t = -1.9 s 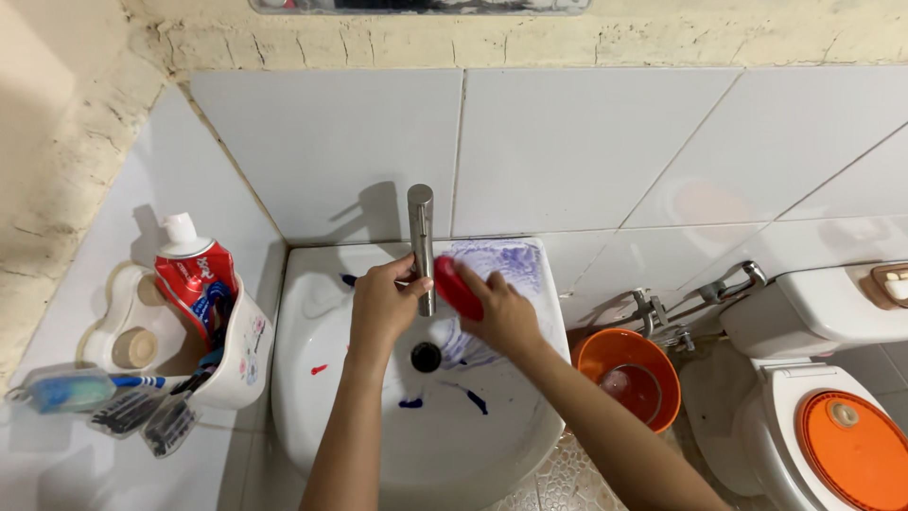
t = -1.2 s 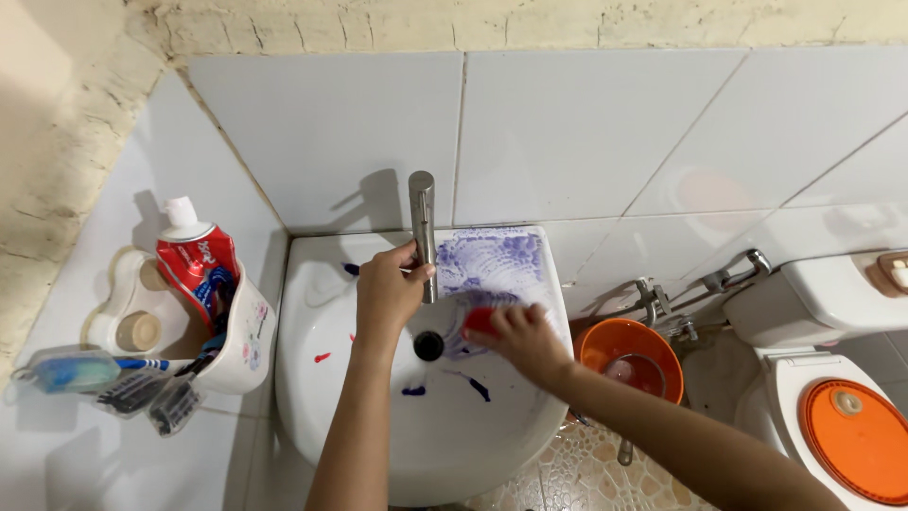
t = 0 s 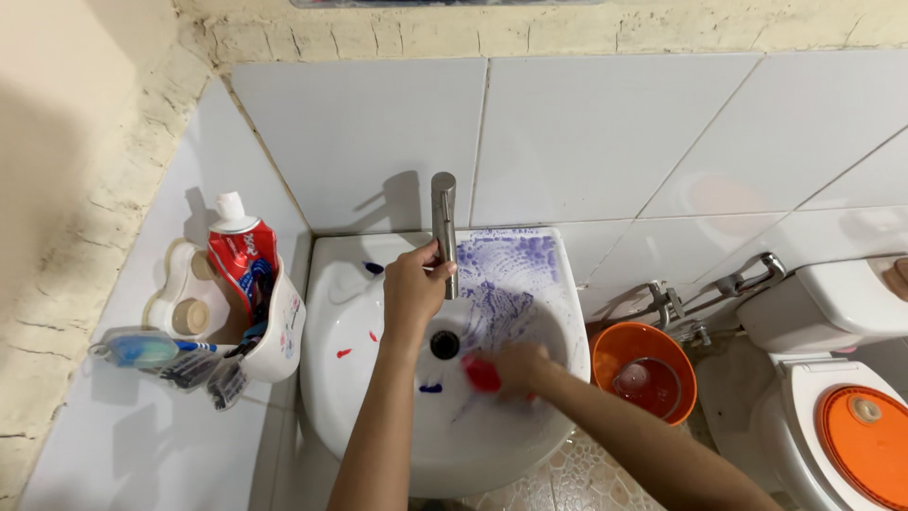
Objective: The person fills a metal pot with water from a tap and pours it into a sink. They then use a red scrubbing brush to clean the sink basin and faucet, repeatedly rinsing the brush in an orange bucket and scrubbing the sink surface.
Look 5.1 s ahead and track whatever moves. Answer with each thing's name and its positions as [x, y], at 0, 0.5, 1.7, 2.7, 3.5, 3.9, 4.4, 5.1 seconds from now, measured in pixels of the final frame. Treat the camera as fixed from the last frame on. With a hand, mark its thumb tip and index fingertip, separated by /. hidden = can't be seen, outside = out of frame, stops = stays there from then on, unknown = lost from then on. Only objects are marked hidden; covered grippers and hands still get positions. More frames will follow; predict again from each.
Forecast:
red scrubbing brush: [485, 373] [480, 405] [464, 415] [486, 407] [536, 302] [564, 314] [543, 250] [492, 275]
left hand: [453, 264]/[443, 240] [456, 264]/[450, 251] [450, 266]/[435, 249] [445, 281]/[437, 259] [446, 284]/[440, 262] [443, 283]/[439, 263] [445, 286]/[439, 267] [391, 318]/[389, 299]
right hand: [500, 405]/[472, 357] [505, 416]/[453, 380] [480, 440]/[432, 389] [510, 429]/[454, 385] [556, 334]/[532, 277] [575, 355]/[567, 287] [540, 280]/[554, 222] [494, 312]/[502, 252]

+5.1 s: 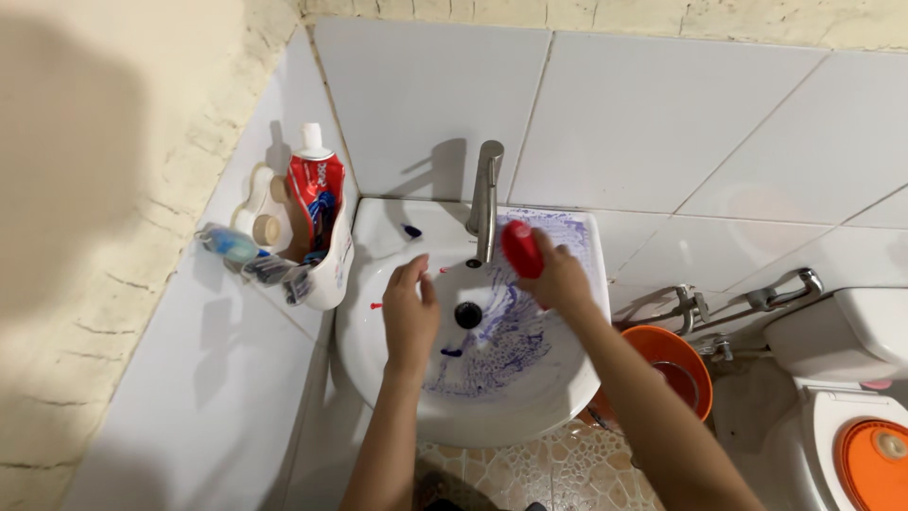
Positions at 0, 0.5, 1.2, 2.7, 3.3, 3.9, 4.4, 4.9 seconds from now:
red scrubbing brush: [522, 253] [433, 234] [418, 226] [385, 260] [395, 262] [390, 261] [385, 285] [357, 352]
left hand: [424, 276]/[425, 257] [383, 335]/[384, 316] [382, 348]/[378, 328] [380, 346]/[370, 323] [382, 348]/[373, 324] [381, 350]/[372, 328] [370, 355]/[353, 329] [325, 387]/[316, 352]
right hand: [520, 288]/[534, 232] [427, 266]/[450, 209] [413, 259]/[435, 200] [374, 293]/[396, 231] [391, 293]/[410, 233] [386, 293]/[400, 230] [371, 264]/[380, 211] [363, 396]/[368, 319]

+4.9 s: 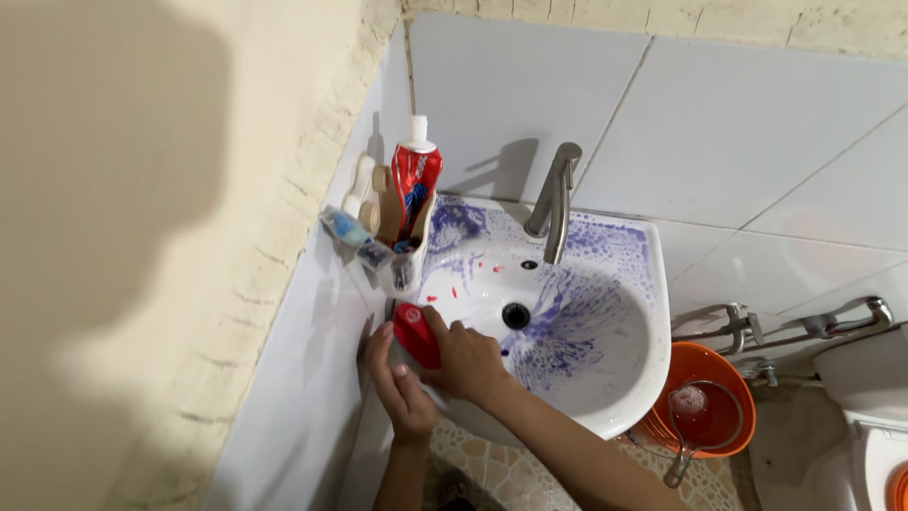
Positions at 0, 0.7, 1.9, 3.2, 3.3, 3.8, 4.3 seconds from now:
red scrubbing brush: [417, 336] [498, 414] [461, 337] [508, 351] [541, 356] [485, 338] [476, 324]
left hand: [395, 365]/[388, 331] [395, 369]/[387, 338] [402, 363]/[396, 334] [423, 338]/[414, 311] [429, 340]/[422, 312] [434, 339]/[426, 313] [469, 334]/[460, 308]
right hand: [420, 379]/[429, 306] [514, 466]/[501, 385] [464, 367]/[469, 311] [521, 376]/[504, 321] [547, 379]/[522, 327] [489, 366]/[490, 313] [475, 350]/[489, 304]

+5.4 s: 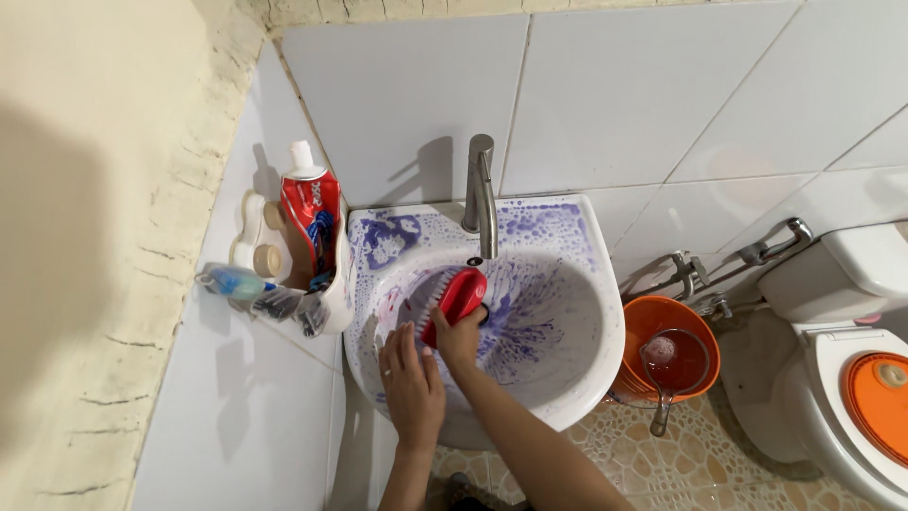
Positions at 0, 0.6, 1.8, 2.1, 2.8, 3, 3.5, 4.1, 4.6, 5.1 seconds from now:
red scrubbing brush: [453, 304] [432, 313] [499, 254] [527, 232] [402, 235] [393, 260] [389, 257] [395, 229] [442, 234] [399, 229]
left hand: [426, 349]/[409, 325] [412, 353]/[398, 327] [411, 358]/[394, 331] [414, 357]/[395, 331] [409, 357]/[394, 331] [408, 357]/[393, 331] [408, 358]/[389, 332] [420, 231]/[390, 214] [444, 240]/[444, 208] [403, 236]/[397, 202]
right hand: [433, 307]/[467, 307] [417, 319]/[443, 305] [481, 284]/[513, 238] [509, 262]/[537, 231] [393, 268]/[418, 228] [385, 288]/[403, 241] [385, 289]/[401, 237] [407, 300]/[403, 254] [539, 308]/[551, 283] [549, 316]/[559, 294]

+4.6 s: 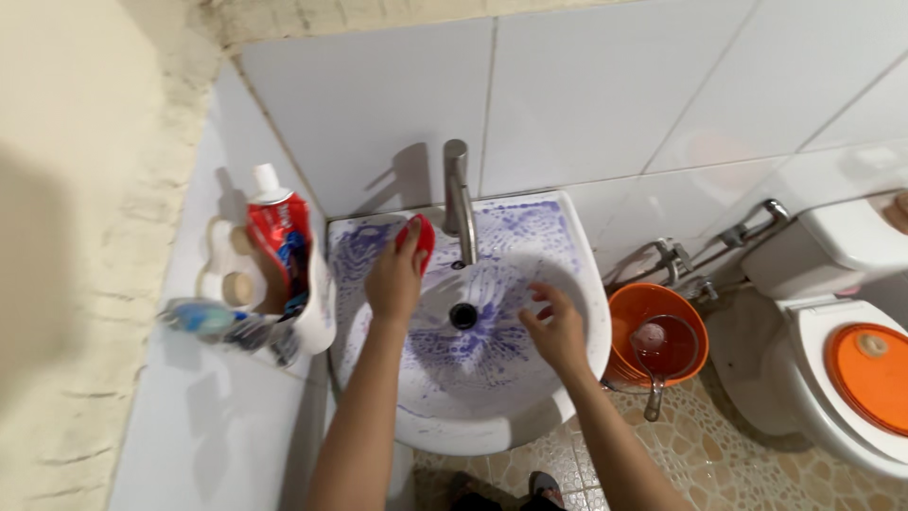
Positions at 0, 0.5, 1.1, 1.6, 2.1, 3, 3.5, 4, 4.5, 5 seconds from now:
red scrubbing brush: [417, 244] [374, 242] [421, 239] [356, 298] [375, 322] [405, 340] [418, 344] [418, 346] [444, 351] [427, 332]
left hand: [420, 251]/[417, 219] [379, 248]/[370, 215] [426, 245]/[422, 212] [359, 299]/[351, 268] [399, 319]/[404, 313] [416, 341]/[417, 340] [427, 350]/[441, 334] [431, 334]/[442, 327] [451, 353]/[456, 329] [445, 325]/[441, 325]
right hand: [520, 312]/[530, 286] [530, 319]/[539, 296] [510, 317]/[523, 293] [492, 326]/[503, 299] [487, 330]/[496, 302] [484, 336]/[493, 311] [442, 183]/[469, 149] [467, 161]/[459, 142] [447, 263]/[435, 282] [474, 267]/[470, 260]

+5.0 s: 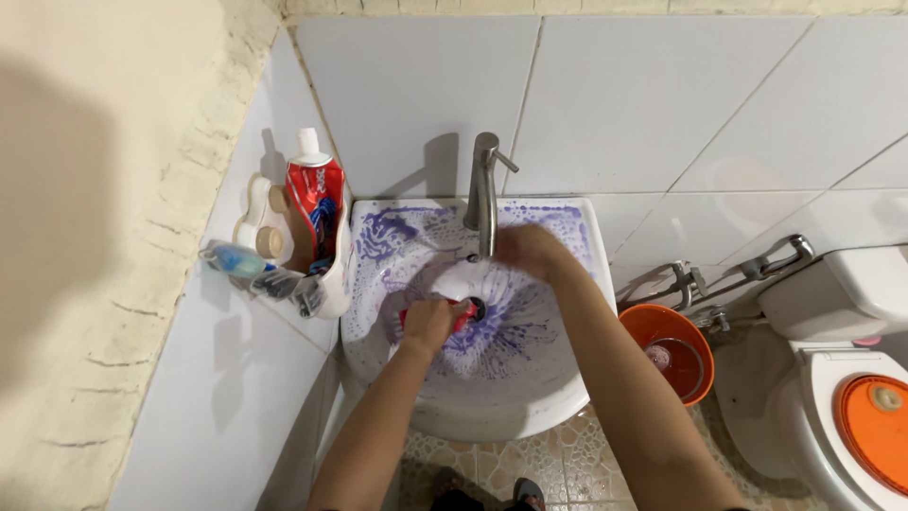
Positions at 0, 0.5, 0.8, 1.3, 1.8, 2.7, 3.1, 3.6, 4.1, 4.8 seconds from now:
red scrubbing brush: [443, 315] [448, 329] [417, 300] [414, 303] [422, 287] [453, 319] [411, 322] [414, 319] [418, 311] [444, 286]
left hand: [461, 311]/[456, 311] [452, 338]/[465, 317] [445, 300]/[445, 298] [443, 299]/[445, 296] [431, 288]/[437, 274] [433, 301]/[448, 317] [360, 302]/[356, 288] [362, 302]/[362, 288] [370, 303]/[366, 289] [386, 291]/[378, 277]
right hand: [499, 256]/[495, 249] [515, 148]/[494, 130] [519, 158]/[489, 135] [488, 240]/[466, 253] [499, 250]/[480, 253] [452, 303]/[449, 301] [397, 316]/[410, 300] [405, 336]/[422, 301] [418, 336]/[431, 297] [435, 310]/[455, 279]

